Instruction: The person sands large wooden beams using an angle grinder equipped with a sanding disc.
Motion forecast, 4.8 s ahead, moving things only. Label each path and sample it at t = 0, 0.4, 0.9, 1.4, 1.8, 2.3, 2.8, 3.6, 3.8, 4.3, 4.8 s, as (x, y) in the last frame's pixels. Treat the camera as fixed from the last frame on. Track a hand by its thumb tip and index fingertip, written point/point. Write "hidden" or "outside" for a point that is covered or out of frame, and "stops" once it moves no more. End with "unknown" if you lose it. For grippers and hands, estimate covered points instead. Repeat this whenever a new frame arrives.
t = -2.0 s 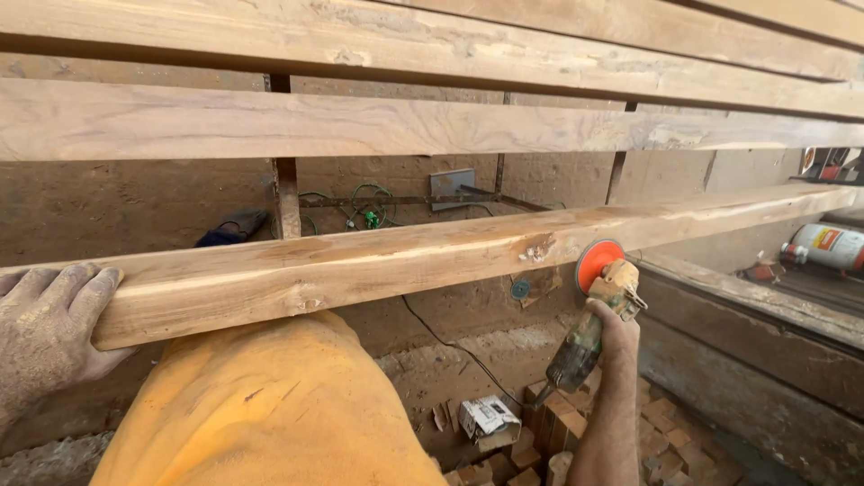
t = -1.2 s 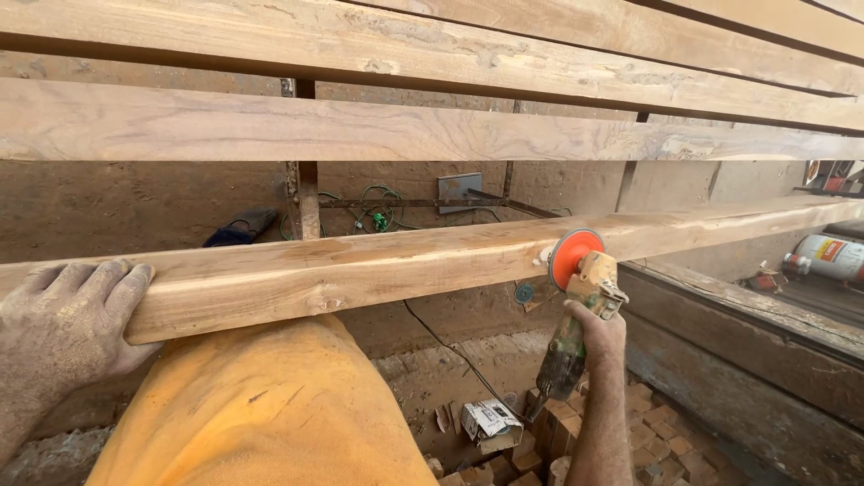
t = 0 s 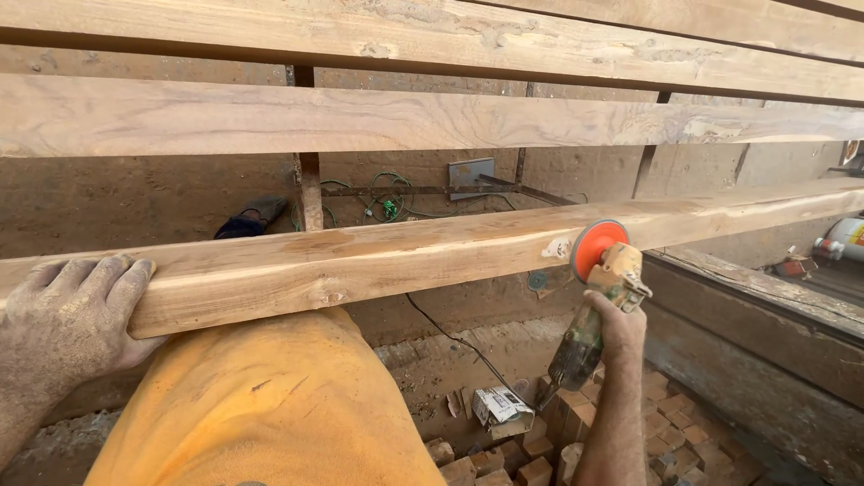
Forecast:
angle grinder with orange sanding disc: (597, 305) (570, 312) (594, 308) (602, 311) (502, 326) (575, 316) (593, 284) (496, 353) (529, 372) (593, 324) (720, 274)
long wooden beam with knots and dark patches: (419, 257) (420, 257) (421, 256) (427, 260) (419, 251) (429, 248) (424, 241) (490, 251) (485, 248) (515, 239) (539, 234)
left hand: (169, 331)/(139, 261) (173, 329)/(139, 266) (172, 336)/(140, 269) (165, 331)/(137, 264) (149, 330)/(123, 258) (147, 328)/(119, 254) (159, 312)/(133, 249) (380, 274)/(376, 198) (439, 251)/(412, 201) (443, 237)/(414, 228) (425, 237)/(405, 225)
right hand: (593, 294)/(601, 295) (565, 310)/(579, 307) (583, 305)/(592, 307) (594, 299)/(604, 303) (494, 339)/(517, 327) (563, 313)/(575, 313) (579, 280)/(585, 278) (506, 348)/(494, 337) (538, 370)/(532, 358) (582, 342)/(593, 315) (712, 275)/(716, 271)

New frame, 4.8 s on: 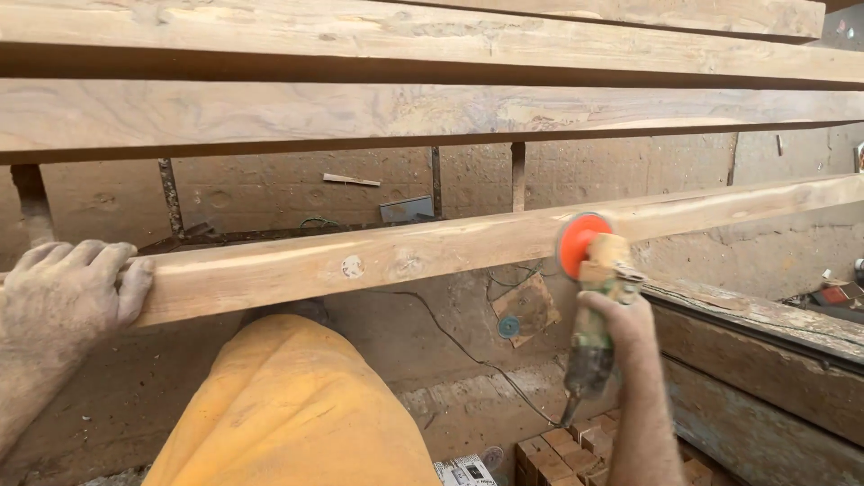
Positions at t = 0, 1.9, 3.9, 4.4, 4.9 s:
angle grinder with orange sanding disc: (598, 297) (712, 263) hidden hidden (468, 373)
long wooden beam with knots and dark patches: (351, 262) (351, 237) (26, 308) (35, 304) (128, 290)
left hand: (144, 269)/(118, 256) (129, 243)/(127, 242) (144, 262)/(131, 259) (161, 254)/(148, 248) (144, 250)/(145, 256)
right hand: (583, 298)/(599, 294) (706, 245)/(709, 248) unknown

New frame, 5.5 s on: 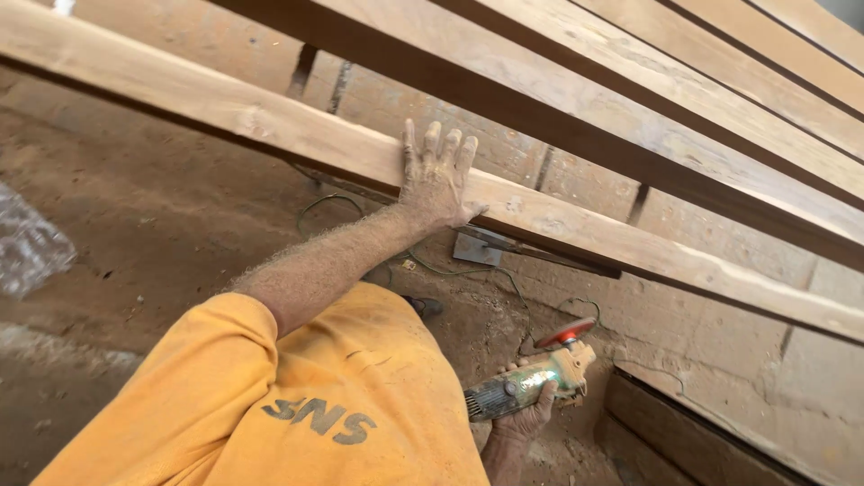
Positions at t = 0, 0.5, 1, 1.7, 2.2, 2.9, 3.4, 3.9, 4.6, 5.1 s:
angle grinder with orange sanding disc: (535, 379) (539, 388) (586, 398) (580, 382) (565, 378) (555, 393) (560, 394) (560, 382) (597, 370) (589, 373)
long wooden beam with knots and dark patches: (385, 162) (514, 211) (549, 220) (535, 203) (549, 195) (545, 188) (551, 191) (554, 188) (489, 151) (451, 140)
left hand: (483, 207)/(465, 137) (487, 234)/(501, 170) (486, 235)/(484, 182) (468, 201)/(476, 145) (507, 188)/(497, 129) (527, 168)/(489, 131) (525, 165)/(484, 135) (530, 175)/(500, 129) (489, 173)/(478, 138) (495, 170)/(454, 185)
right hand: (553, 382)/(525, 360) (555, 395)/(535, 376) (604, 406)/(576, 385) (599, 388)/(577, 370) (586, 383)/(561, 365) (576, 399)/(553, 383) (578, 397)/(556, 382) (581, 385)/(556, 371) (614, 409)/(588, 402) unknown

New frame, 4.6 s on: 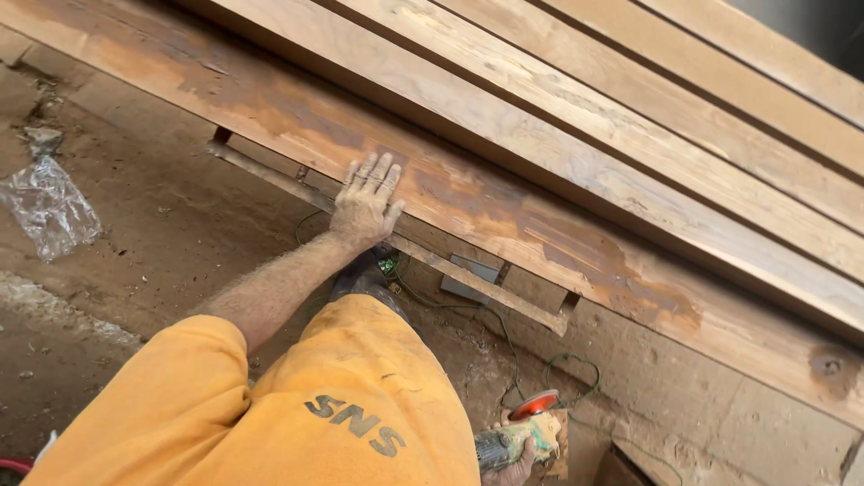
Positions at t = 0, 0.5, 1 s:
long wooden beam with knots and dark patches: (405, 180) (378, 166) (437, 190)
left hand: (402, 201)/(394, 166) (415, 200)/(386, 211) (414, 185)/(404, 190)

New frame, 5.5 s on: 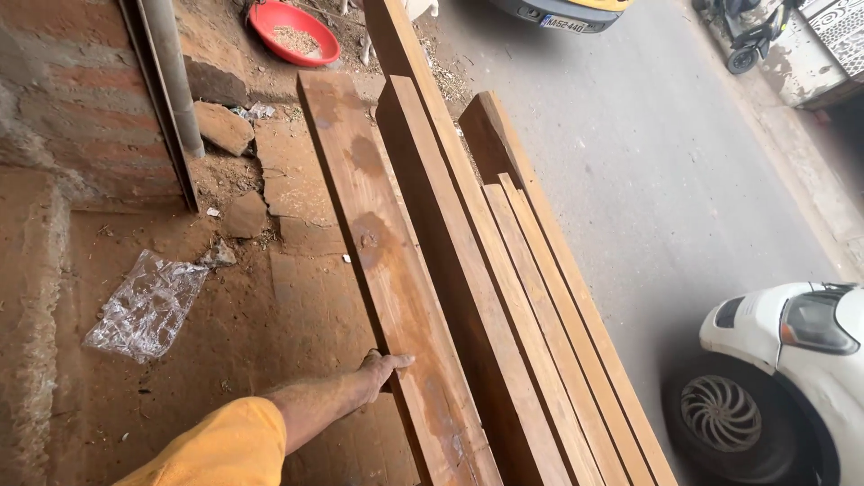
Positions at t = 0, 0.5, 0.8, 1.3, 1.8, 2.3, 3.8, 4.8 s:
angle grinder with orange sanding disc: hidden hidden hidden (420, 441) (410, 409) (422, 402) (330, 146) (327, 116)
long wooden beam with knots and dark patches: (412, 324) (383, 233) stops
left hand: (411, 357)/(386, 358) (374, 401)/(351, 393) (334, 451)/(316, 452) outside/(361, 466) (345, 439)/(365, 423) (349, 427)/(377, 409) (319, 152)/(314, 172) (326, 116)/(328, 138)

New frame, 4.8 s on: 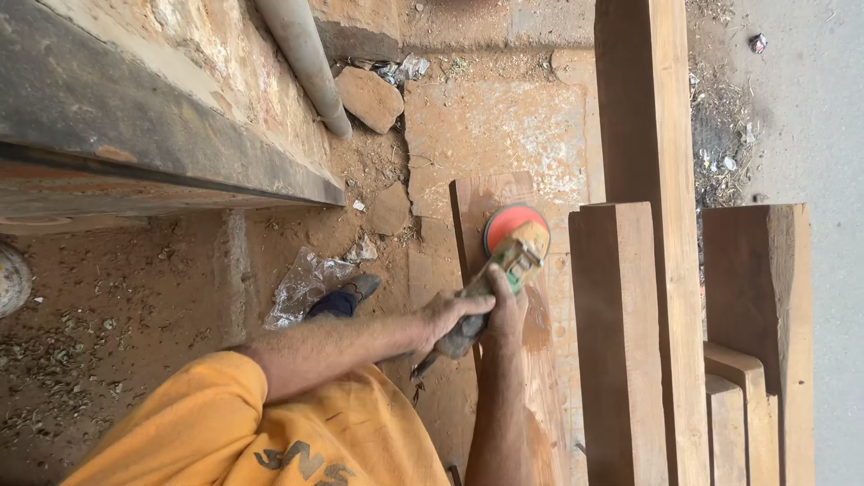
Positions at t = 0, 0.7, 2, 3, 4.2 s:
angle grinder with orange sanding disc: (491, 277) (485, 270) (475, 276) (460, 288) (454, 302)
left hand: (490, 303)/(487, 315) (482, 295)/(478, 311) (472, 301)/(472, 316) (455, 310)/(456, 321) (447, 324)/(449, 332)
right hand: (495, 271)/(495, 268) (487, 268)/(489, 266) (476, 272)/(480, 268) (460, 278)/(466, 274) (449, 292)/(455, 288)

